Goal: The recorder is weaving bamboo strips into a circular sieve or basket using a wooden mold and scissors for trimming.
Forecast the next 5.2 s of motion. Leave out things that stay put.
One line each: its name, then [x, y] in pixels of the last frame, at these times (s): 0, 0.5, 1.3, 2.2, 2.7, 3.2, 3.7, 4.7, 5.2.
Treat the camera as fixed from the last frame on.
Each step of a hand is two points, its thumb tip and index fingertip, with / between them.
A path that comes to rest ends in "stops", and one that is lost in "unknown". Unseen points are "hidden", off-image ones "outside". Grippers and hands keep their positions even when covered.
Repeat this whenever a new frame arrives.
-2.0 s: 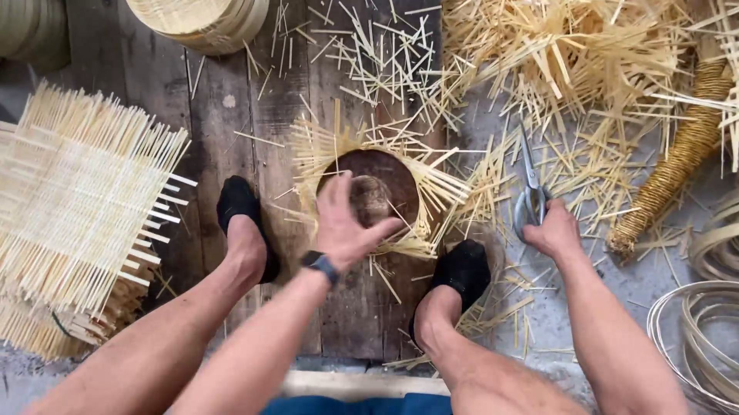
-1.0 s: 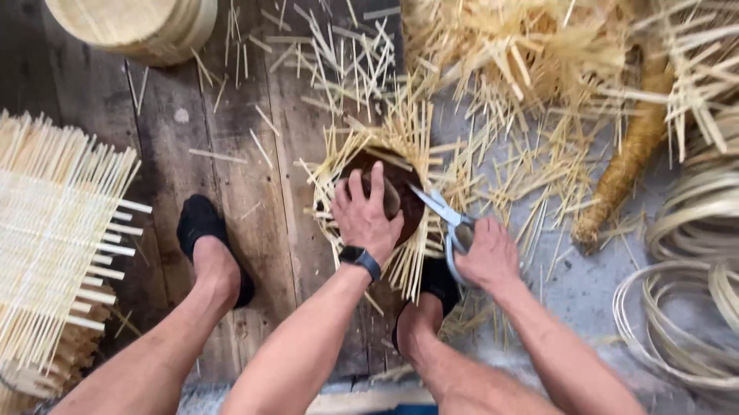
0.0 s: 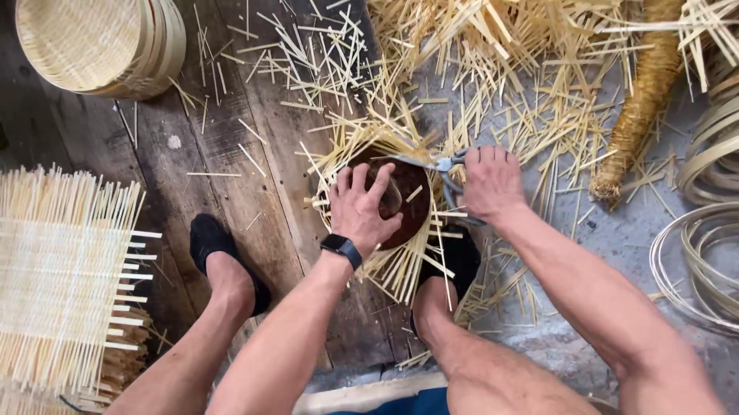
gray metal scissors: [441, 166] [442, 163] [418, 158] [420, 165] [436, 176] [425, 171] [423, 169] [408, 165] [499, 127]
round dark wooden mold: [383, 197] [367, 202] [359, 196] [363, 208] [348, 208] [348, 206] [349, 207] [359, 213] [358, 218]
round woven bamboo basket: [381, 199] [365, 202] [357, 197] [360, 206] [347, 206] [348, 206] [349, 207] [359, 213] [358, 218]
left hand: [397, 218]/[391, 166] [365, 215]/[397, 186] [388, 215]/[355, 161] [376, 240]/[387, 189] [379, 227]/[344, 176] [382, 227]/[336, 174] [379, 229]/[336, 174] [360, 254]/[383, 206] [340, 164]/[331, 158]
right hand: [462, 183]/[476, 162] [475, 171]/[481, 172] [454, 165]/[464, 155] [443, 192]/[454, 161] [457, 193]/[476, 188] [453, 193]/[464, 183] [455, 187]/[464, 173] [458, 184]/[455, 177] [479, 173]/[503, 152]

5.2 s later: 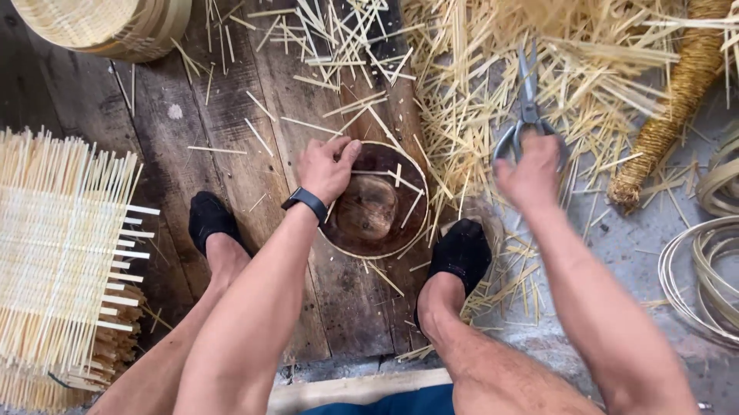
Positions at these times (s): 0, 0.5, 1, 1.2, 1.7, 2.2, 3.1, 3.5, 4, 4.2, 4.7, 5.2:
round dark wooden mold: [372, 201] [377, 206] [372, 203] [378, 202] [378, 188] [388, 189] [512, 184] [488, 181] [509, 193] [508, 194] [474, 200] [368, 170]
round woven bamboo basket: [372, 201] [377, 205] [374, 201] [380, 200] [381, 185] [370, 161] [336, 174] [289, 61] outside outside outside outside
left hand: [357, 143]/[346, 135] [385, 143]/[375, 141] [322, 196]/[322, 197] [324, 197]/[314, 197] [351, 225]/[354, 221] [355, 204]/[348, 185] [400, 210]/[380, 175] [260, 142]/[270, 137] [98, 34]/[107, 9] [99, 31]/[108, 7] [110, 37]/[116, 11] [317, 161]/[315, 145]
right hand: [500, 161]/[528, 141] [426, 189]/[433, 192] [429, 199]/[433, 196] [434, 201]/[438, 198] [422, 214]/[421, 217] [378, 225]/[420, 164] [541, 200]/[543, 164] [516, 196]/[523, 154] [532, 201]/[545, 162] [531, 204]/[544, 162] [492, 213]/[504, 165] [432, 158]/[390, 160]

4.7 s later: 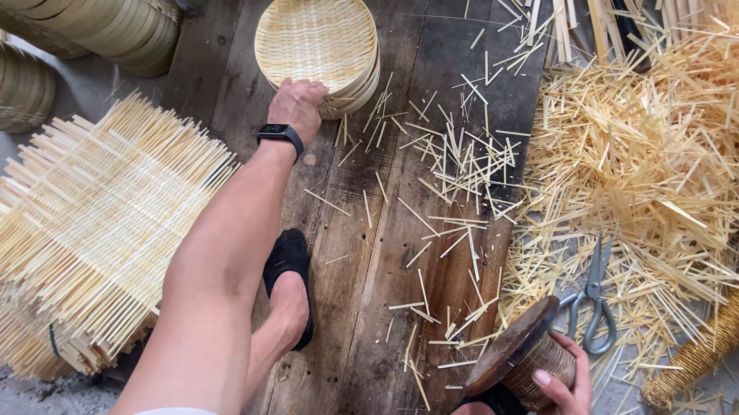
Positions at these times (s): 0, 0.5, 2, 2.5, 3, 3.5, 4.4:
round dark wooden mold: [522, 355] [451, 289] hidden hidden hidden hidden hidden
round woven bamboo basket: [316, 40] [362, 71] stops
woven bamboo mat: [110, 221] [110, 221] [450, 285] [440, 279] [451, 273] [451, 275] [474, 300]
left hand: [311, 104]/[327, 92] [403, 258]/[402, 244] [420, 320]/[412, 265] [426, 357]/[471, 317] [425, 358]/[472, 314] [435, 353]/[463, 298] [507, 352]/[518, 312]
right hand: [541, 376]/[555, 337] [525, 310]/[483, 292] [520, 337]/[514, 311] [631, 368]/[632, 360] outside outside outside

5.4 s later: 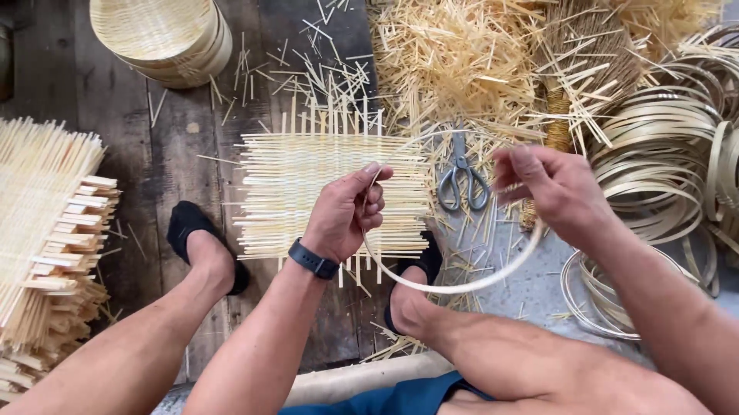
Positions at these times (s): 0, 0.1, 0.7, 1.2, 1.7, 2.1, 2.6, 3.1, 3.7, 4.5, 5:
thin bamboo hoop: [453, 213] [442, 214] [407, 184] [381, 235] [664, 193] hidden hidden hidden hidden hidden hidden
thin bamboo hoop: hidden hidden hidden hidden hidden hidden [634, 263] [685, 227] [397, 174] [344, 209] [386, 244]
left hand: [370, 166]/[387, 176] [362, 159]/[372, 187] [318, 145]/[338, 154] [325, 150]/[336, 163] [316, 172]/[314, 163] [299, 185]/[299, 179] [300, 186]/[300, 179] [310, 180]/[308, 173] [292, 134]/[321, 166] [337, 151]/[346, 145] [330, 126]/[345, 193]
right hand: [517, 151]/[492, 164] [499, 142]/[478, 172] [461, 128]/[479, 87] [401, 194]/[394, 185] [603, 210]/[600, 216] [640, 263]/[668, 250] [635, 263]/[664, 244] [695, 256]/[705, 257] [490, 120]/[461, 128] [358, 183]/[350, 156] [346, 198]/[352, 193]

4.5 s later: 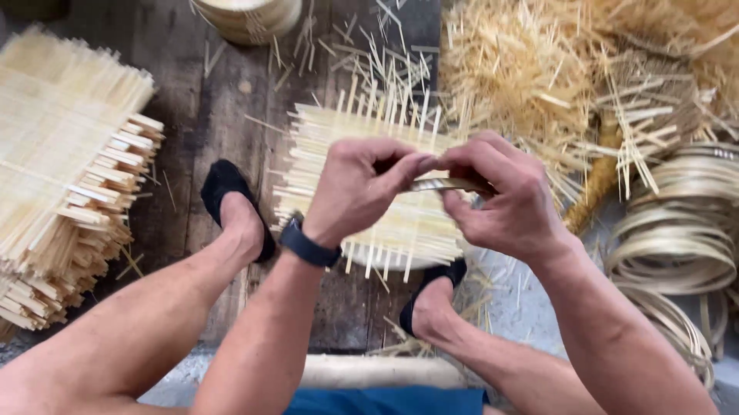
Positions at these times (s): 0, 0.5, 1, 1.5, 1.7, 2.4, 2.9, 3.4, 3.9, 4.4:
woven bamboo mat: [375, 190] [375, 190] [375, 190] [375, 190] [375, 190] [375, 190] [375, 190] [375, 190] [380, 175] [372, 193]
thin bamboo hoop: [416, 219] [439, 261] [428, 160] [395, 164] [380, 173] [369, 193] [375, 192] [362, 195] [375, 192] [367, 200]
left hand: [430, 161]/[432, 156] [414, 131]/[403, 200] [325, 119]/[351, 134] [329, 125]/[335, 149] [317, 144]/[321, 150] [312, 184]/[310, 178] [323, 189]/[316, 183] [313, 185]/[304, 181] [366, 135]/[367, 131] [360, 142]/[359, 147]
right hand: [434, 196]/[435, 167] [410, 206]/[418, 203] [522, 157]/[483, 171] [480, 153]/[457, 162] [437, 175]/[442, 170] [421, 181]/[428, 175] [426, 184]/[434, 179] [422, 178]/[428, 178] [337, 244]/[347, 199] [382, 150]/[385, 134]

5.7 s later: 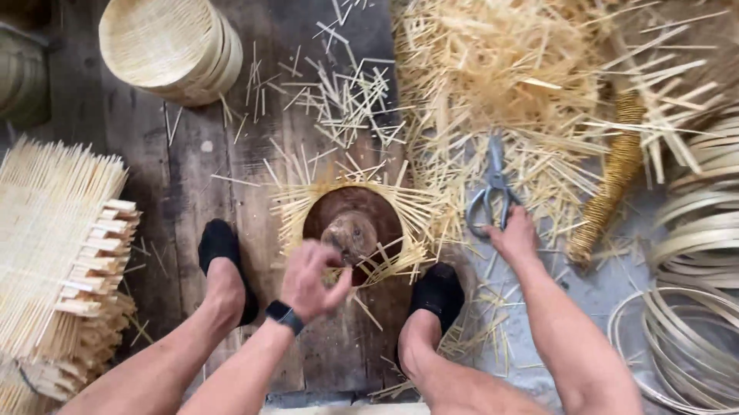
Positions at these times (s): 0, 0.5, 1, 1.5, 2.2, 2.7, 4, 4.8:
gray metal scissors: [495, 182] [485, 237] [434, 211] [447, 213] [434, 212] [438, 213] [429, 210] [441, 211]
round dark wooden mold: [352, 234] [357, 214] [372, 215] [381, 227] [372, 228] [371, 231] [360, 227] [360, 230]
woven bamboo mat: [352, 228] [359, 214] [373, 217] [379, 229] [370, 228] [369, 230] [361, 225] [360, 229]
left hand: [354, 276]/[343, 254] [371, 244]/[375, 198] [384, 241]/[372, 193] [378, 260]/[392, 216] [382, 252]/[359, 197] [390, 253]/[363, 205] [380, 255]/[370, 203] [374, 258]/[367, 201]
right hand: [485, 225]/[511, 205] [471, 255]/[493, 260] [451, 236]/[464, 227] [464, 223]/[479, 221] [464, 227]/[468, 217] [458, 222]/[466, 216] [447, 222]/[463, 211] [454, 237]/[472, 212]

